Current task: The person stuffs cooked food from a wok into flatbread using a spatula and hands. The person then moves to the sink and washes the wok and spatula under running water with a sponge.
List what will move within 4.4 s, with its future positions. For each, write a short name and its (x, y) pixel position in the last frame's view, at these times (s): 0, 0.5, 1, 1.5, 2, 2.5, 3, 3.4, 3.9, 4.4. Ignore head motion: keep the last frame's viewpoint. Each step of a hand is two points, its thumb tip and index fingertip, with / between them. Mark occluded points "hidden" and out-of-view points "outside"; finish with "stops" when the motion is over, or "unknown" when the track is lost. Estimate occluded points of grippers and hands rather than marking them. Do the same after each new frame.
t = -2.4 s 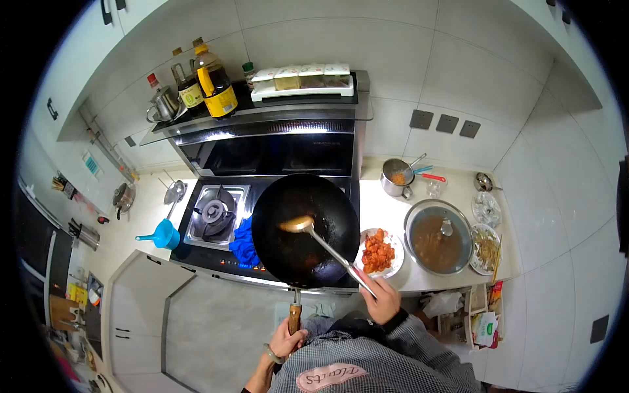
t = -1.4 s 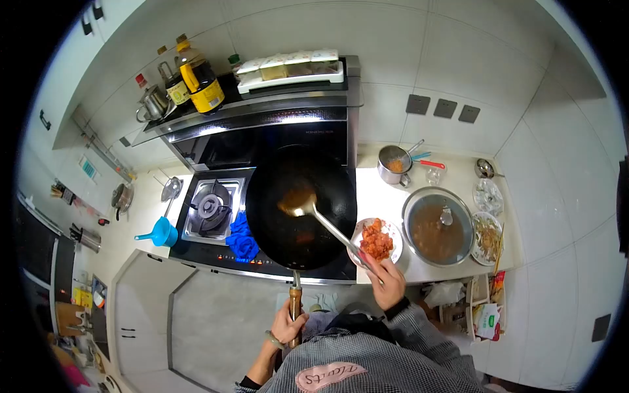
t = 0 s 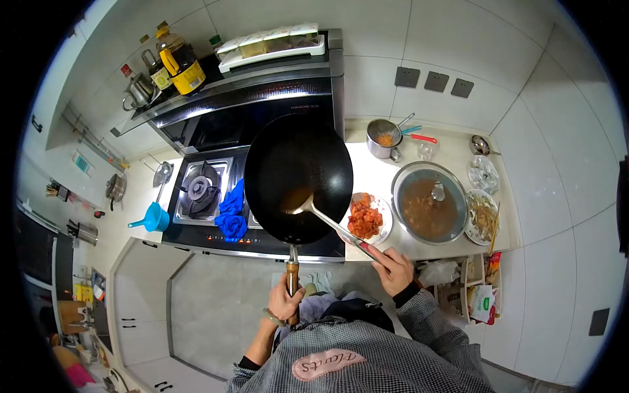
black wok with wooden handle: (298, 181) (294, 186) (278, 192) (271, 184) (261, 182) (263, 184) (271, 186) (274, 186) stops
metal spatula: (330, 222) (361, 182) (333, 176) (303, 163) (289, 170) (293, 188) (289, 189) (292, 206) (284, 197) (308, 187)
left hand: (303, 290)/(296, 281) (297, 293)/(289, 284) (275, 287)/(271, 277) (253, 267)/(254, 260) (241, 258)/(244, 254) (245, 261)/(244, 257) (256, 267)/(250, 258) (259, 268)/(253, 256) stops
right hand: (380, 264)/(376, 247) (406, 192)/(402, 187) (368, 165)/(367, 168) (324, 141)/(329, 143) (301, 137)/(308, 139) (322, 162)/(328, 169) (319, 172)/(322, 182) (324, 195)/(326, 203) (314, 213)/(310, 215) (341, 208)/(337, 208)

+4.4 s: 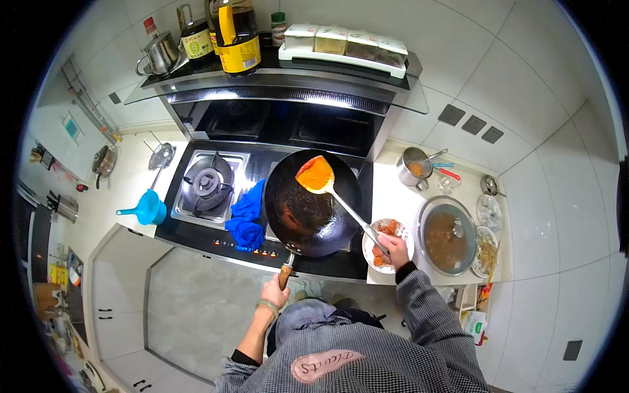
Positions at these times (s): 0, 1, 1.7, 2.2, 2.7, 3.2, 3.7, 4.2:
metal spatula: (349, 210) (423, 272) (423, 270) (360, 234) (322, 218) (352, 243) (332, 222) (342, 237)
right hand: (382, 238)/(376, 236) (437, 317)/(442, 308) (440, 308)/(432, 310) (394, 243)/(392, 240) (356, 239)/(351, 237) (388, 263)/(380, 257) (354, 248)/(351, 239) (373, 264)/(367, 255)

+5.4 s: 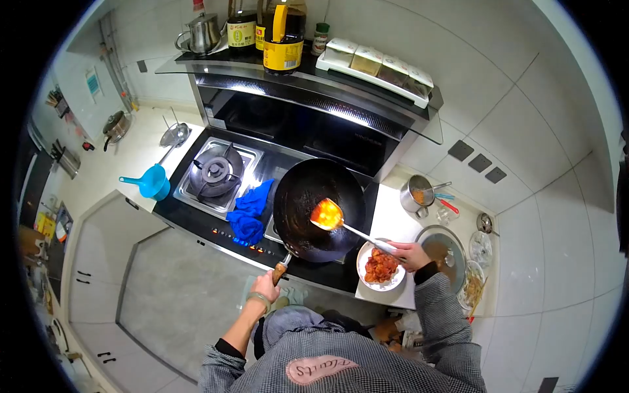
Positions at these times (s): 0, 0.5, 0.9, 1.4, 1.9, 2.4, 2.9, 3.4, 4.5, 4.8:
black wok with wooden handle: (319, 210) (319, 210) (319, 210) (320, 210) (316, 207) (318, 208) (318, 208) (316, 200) stops
metal spatula: (356, 232) (334, 230) (344, 213) (351, 231) (323, 214) (362, 237) (327, 209) (373, 218) (407, 288) (408, 288)
left hand: (278, 287)/(272, 274) (277, 285)/(271, 273) (278, 286)/(271, 273) (278, 286)/(272, 272) (277, 285)/(269, 272) (276, 285)/(271, 272) (273, 280)/(268, 270) (287, 277)/(282, 275) (252, 289)/(259, 292) (254, 289)/(262, 292)
right hand: (391, 252)/(386, 243) (371, 244)/(365, 240) (381, 237)/(376, 230) (389, 232)/(384, 227) (361, 238)/(354, 232) (396, 246)/(390, 243) (356, 231)/(350, 225) (406, 258)/(402, 249) (423, 334)/(430, 325) (423, 333)/(430, 324)

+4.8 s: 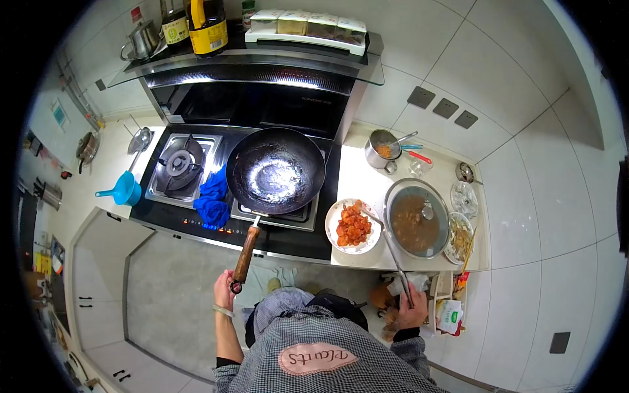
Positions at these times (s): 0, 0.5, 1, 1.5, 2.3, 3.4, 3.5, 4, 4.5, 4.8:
metal spatula: (390, 249) (375, 257) (381, 256) (383, 258) (325, 206) (285, 199) stops
piece of white flatbread: hidden hidden hidden hidden (481, 307) (477, 245) (472, 244) (474, 244) (446, 221) (420, 209)
left hand: (225, 270)/(233, 272) (229, 276)/(235, 277) (236, 282)/(239, 280) (233, 284)/(237, 285) (232, 285)/(236, 287) (252, 320)/(250, 322) (251, 325)/(248, 326) (257, 315)/(253, 315) (401, 244)/(394, 219) (373, 230)/(372, 213)
right hand: (405, 294)/(410, 283) (389, 302)/(393, 291) (393, 304)/(399, 293) (391, 303)/(398, 295) (354, 256)/(347, 247) (460, 246)/(465, 242) (468, 246)/(476, 243) (470, 249)/(476, 250) (414, 227)/(413, 217) (384, 227)/(383, 211)

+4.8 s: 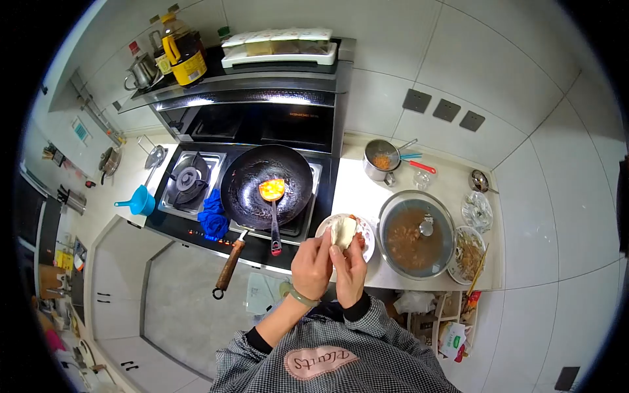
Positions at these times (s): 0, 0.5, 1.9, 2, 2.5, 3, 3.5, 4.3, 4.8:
metal spatula: (274, 214) (274, 214) (234, 221) (232, 223) (230, 224) (238, 217) (275, 199) (290, 207) (290, 209)
piece of white flatbread: (343, 232) (295, 222) (259, 159) (261, 158) (253, 163) (256, 167) (256, 167) (264, 181) (249, 174)
left hand: (330, 250)/(326, 232) (284, 242)/(273, 227) (215, 254)/(219, 260) (214, 256)/(219, 262) (211, 258)/(217, 263) (220, 249)/(222, 258) (258, 231)/(262, 241) (258, 183)/(259, 181) (247, 178)/(248, 172)
right hand: (337, 248)/(342, 230) (319, 220)/(312, 216) (275, 162)/(280, 161) (274, 159)/(279, 157) (263, 175)/(261, 162) (265, 163)/(268, 167) (265, 222)/(259, 228) (284, 232)/(279, 238) (285, 233)/(280, 239)

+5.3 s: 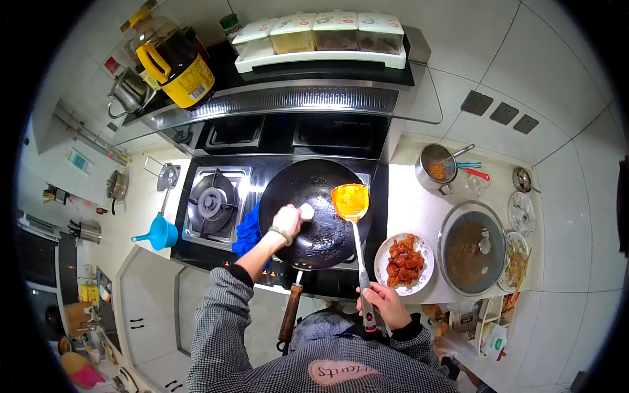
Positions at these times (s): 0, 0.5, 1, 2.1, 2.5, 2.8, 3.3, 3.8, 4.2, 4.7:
metal spatula: (358, 243) (361, 239) (367, 237) (374, 249) (381, 247) (387, 243) (398, 270) (428, 305) (442, 308) (438, 311)
piece of white flatbread: (306, 212) (306, 179) (335, 238) (333, 244) (346, 240) (343, 231) (319, 231) (392, 265) (410, 266) (400, 272)
left hand: (303, 222)/(302, 219) (310, 191)/(307, 191) (329, 235)/(332, 234) (335, 242)/(332, 245) (343, 237)/(346, 240) (335, 230)/(342, 229) (305, 234)/(315, 225) (387, 276)/(387, 263) (408, 278)/(404, 268) (392, 278)/(388, 271)
right hand: (366, 291)/(358, 293) (371, 290)/(363, 292) (378, 291)/(370, 292) (387, 300)/(376, 302) (394, 298)/(384, 300) (401, 296)/(390, 298) (408, 317)/(397, 316) (435, 340)/(425, 340) (452, 339)/(443, 341) (450, 339)/(441, 342)

